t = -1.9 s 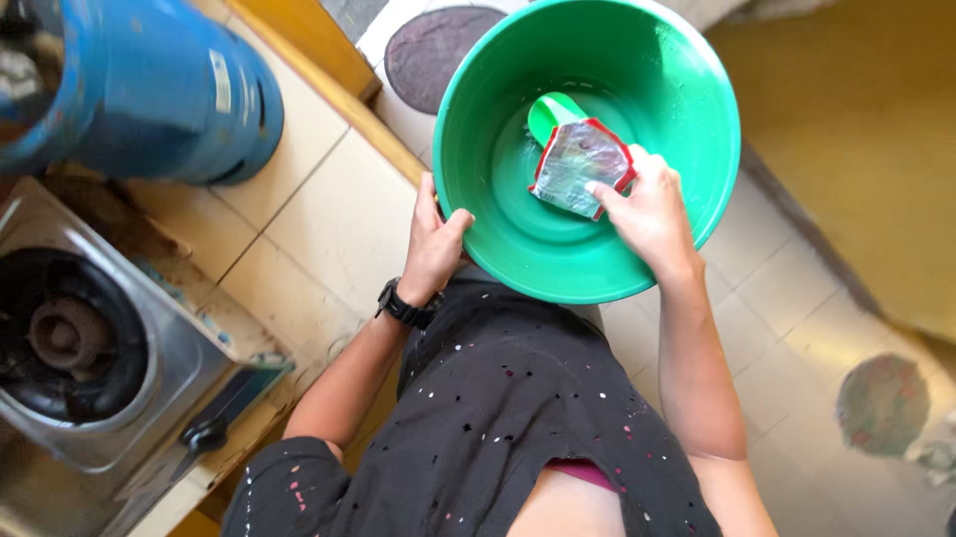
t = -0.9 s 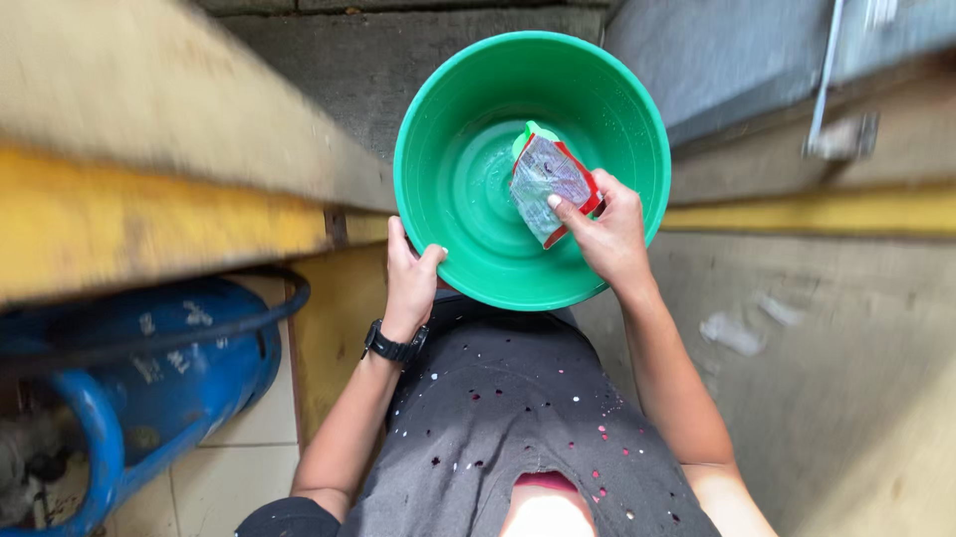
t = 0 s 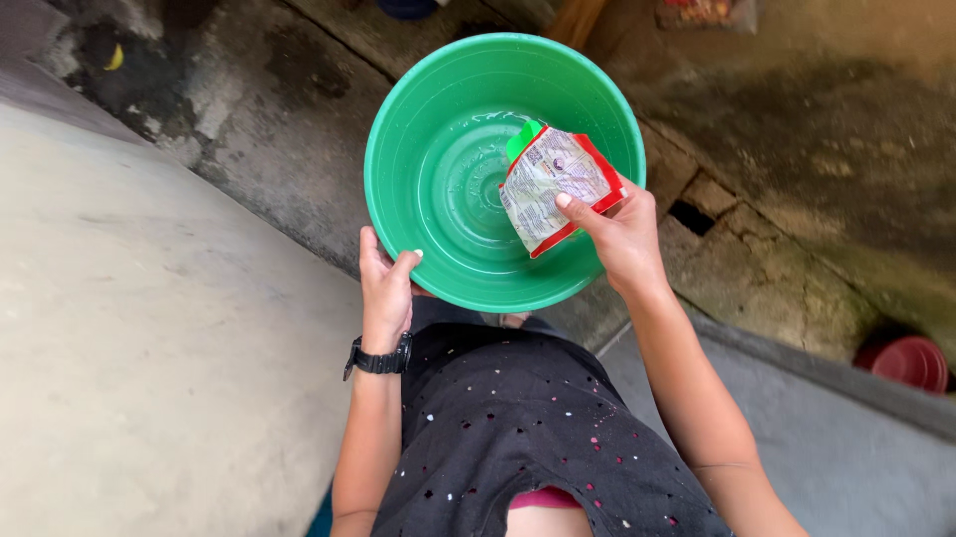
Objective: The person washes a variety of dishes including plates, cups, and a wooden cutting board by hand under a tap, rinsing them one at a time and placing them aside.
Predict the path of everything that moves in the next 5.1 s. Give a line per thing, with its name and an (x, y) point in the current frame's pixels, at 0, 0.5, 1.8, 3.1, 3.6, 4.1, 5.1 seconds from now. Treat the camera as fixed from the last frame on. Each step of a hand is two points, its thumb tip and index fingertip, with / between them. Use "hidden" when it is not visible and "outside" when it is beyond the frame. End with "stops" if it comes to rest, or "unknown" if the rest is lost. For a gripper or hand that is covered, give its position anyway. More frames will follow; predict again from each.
green plastic basin: (505, 173) outside outside outside outside outside outside
red and silver soap packet: (557, 189) outside outside outside outside outside hidden
bright green plastic soap dish: (523, 140) outside outside outside stops
left hand: (416, 249)/(401, 232) outside outside outside outside outside outside
right hand: (560, 199)/(565, 169) outside outside outside outside outside outside

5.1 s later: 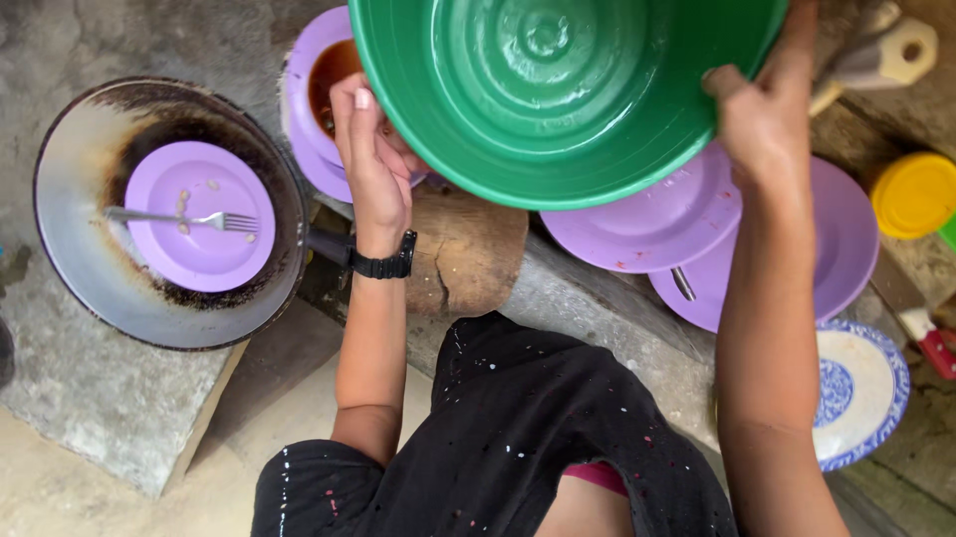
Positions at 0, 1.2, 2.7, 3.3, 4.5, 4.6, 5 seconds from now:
green plastic basin: (560, 60) outside hidden hidden hidden hidden hidden
round wooden cutting board: (460, 251) (460, 251) (460, 251) (443, 243) (672, 238) (703, 242) (772, 205)
stack of sauce-stained purple plates: (329, 98) (360, 79) (359, 123) stops
left hand: (372, 104)/(378, 95) (429, 179)/(424, 154) (464, 214)/(451, 225) (397, 268)/(367, 271) (588, 221)/(564, 199) (621, 212)/(598, 181) (729, 244)/(717, 178)
right hand: (712, 83)/outside outside unknown

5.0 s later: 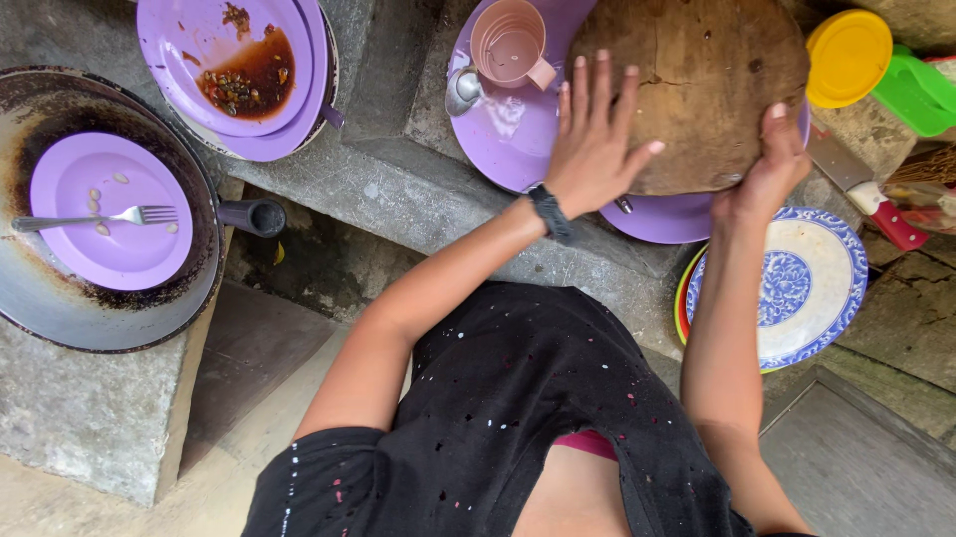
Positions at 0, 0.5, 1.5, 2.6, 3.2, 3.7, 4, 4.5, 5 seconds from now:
round wooden cutting board: (690, 87) (694, 87) (501, 169) (390, 195) stops
pink plastic cup: (508, 42) (508, 42) (508, 42) (508, 42) (508, 42) (508, 42) (508, 42) (568, 28) (672, 8)
metal wok with black handle: (90, 209) (90, 209) (90, 209) (100, 227) (135, 133) (135, 137) (109, 122) stops
stack of sauce-stained purple plates: (229, 66) (229, 66) (229, 66) (210, 69) outside outside stops
left hand: (654, 140)/(631, 69) outside (403, 163)/(403, 147) (226, 175)/(245, 192) (311, 148)/(306, 160) (292, 108)/(322, 114) (353, 138)/(396, 130) (583, 76)/outside (627, 47)/outside
right hand: (778, 109)/(768, 96) (772, 136)/(765, 123) (577, 154)/(602, 102) (279, 108)/(296, 101) (356, 42)/(362, 28) (393, 21)/(407, 10) (554, 81)/(557, 58) (644, 18)/(635, 25) (700, 31)/(702, 2)

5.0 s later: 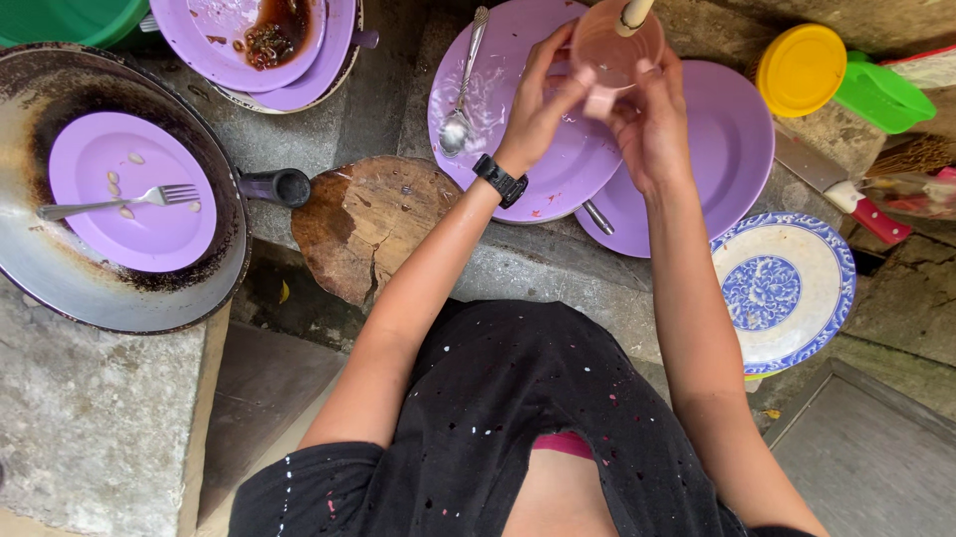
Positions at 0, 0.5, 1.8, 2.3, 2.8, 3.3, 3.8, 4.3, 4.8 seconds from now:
round wooden cutting board: (373, 228) (373, 228) (380, 235) (592, 127) (609, 95) (599, 90) (609, 97) (593, 108) (603, 101)
pink plastic cup: (615, 48) (581, 72) (483, 76) (453, 55) (465, 106) stops
left hand: (580, 85)/(567, 21) (536, 58)/(564, 59) (453, 56)/(462, 58) (421, 53)/(421, 44) (529, 73)/(510, 58) (480, 85)/(505, 99) (491, 86)/(517, 90) (485, 85)/(512, 82) (491, 87)/(503, 92)
right hand: (645, 65)/(646, 36) (577, 113)/(605, 43) (428, 206)/(454, 194) (682, 117)/(688, 126) (712, 93)/(695, 88) (511, 102)/(537, 34) (535, 90)/(581, 23) (551, 65)/(603, 2) (562, 50)/outside

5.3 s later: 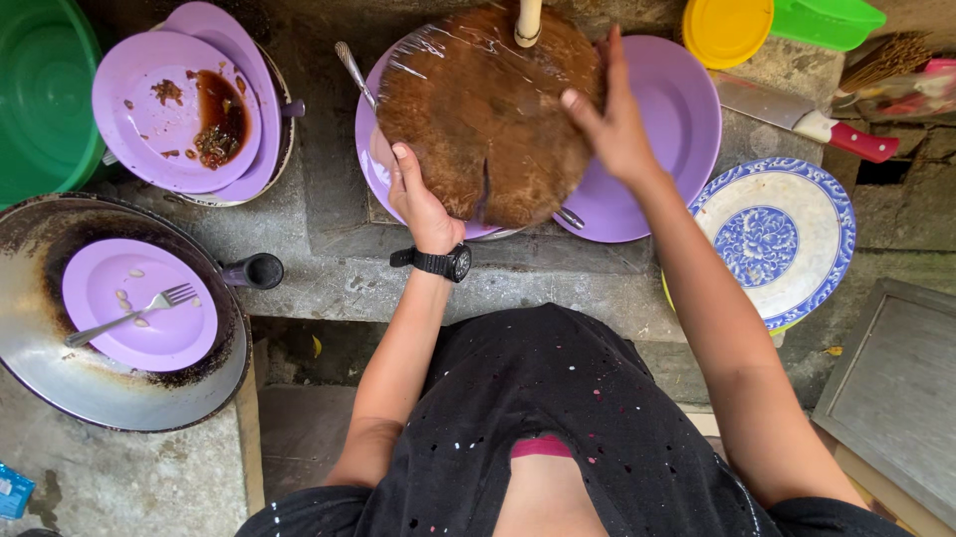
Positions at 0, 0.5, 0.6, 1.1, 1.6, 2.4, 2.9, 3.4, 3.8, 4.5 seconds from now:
round wooden cutting board: (490, 116) (582, 156) (569, 147) (535, 109) (511, 90) (492, 115) (523, 163) (461, 235) (267, 408) (194, 477)
left hand: (399, 150)/(417, 135) (499, 125)/(531, 124) (501, 110)/(548, 115) (434, 154)/(457, 115) (427, 168)/(441, 114) (426, 199)/(422, 131) (422, 211)/(441, 192) (379, 298)/(357, 269) (235, 514)/(231, 484) (215, 515)/(223, 529)
right hand: (568, 97)/(600, 38) (618, 147)/(680, 77) (593, 206)/(646, 128) (643, 149)/(619, 124) (451, 160)/(443, 93) (530, 115)/(516, 58) (590, 124)/(593, 81) (537, 220)/(531, 159) (297, 408)/(275, 359) (199, 480)/(210, 441)

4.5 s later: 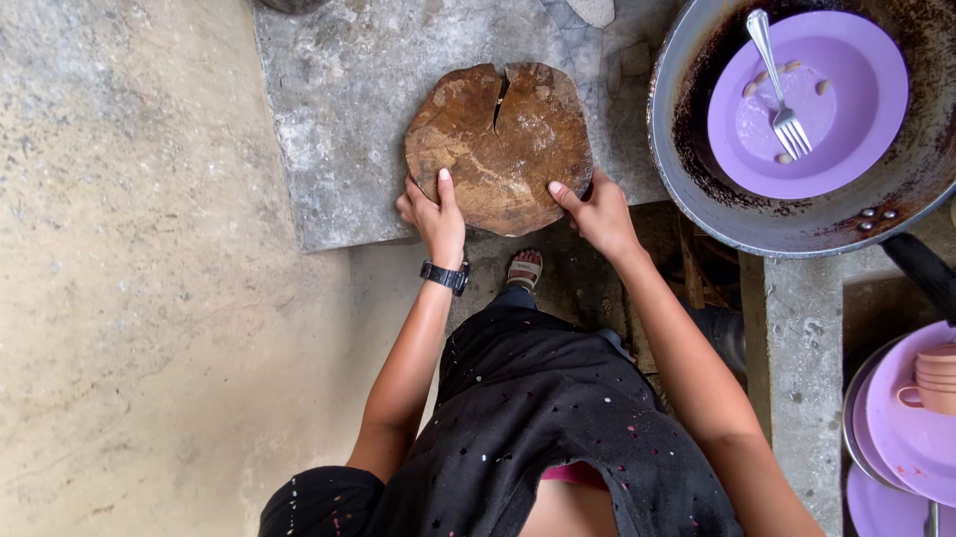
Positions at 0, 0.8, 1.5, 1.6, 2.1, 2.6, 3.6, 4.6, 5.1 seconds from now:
pink plastic cup: (935, 379) (935, 379) outside outside outside outside outside outside outside
left hand: (447, 177)/(407, 176) (885, 348)/(893, 339) outside outside outside outside outside outside outside
right hand: (553, 185)/(577, 178) (909, 350)/(877, 393) outside outside outside outside outside outside outside

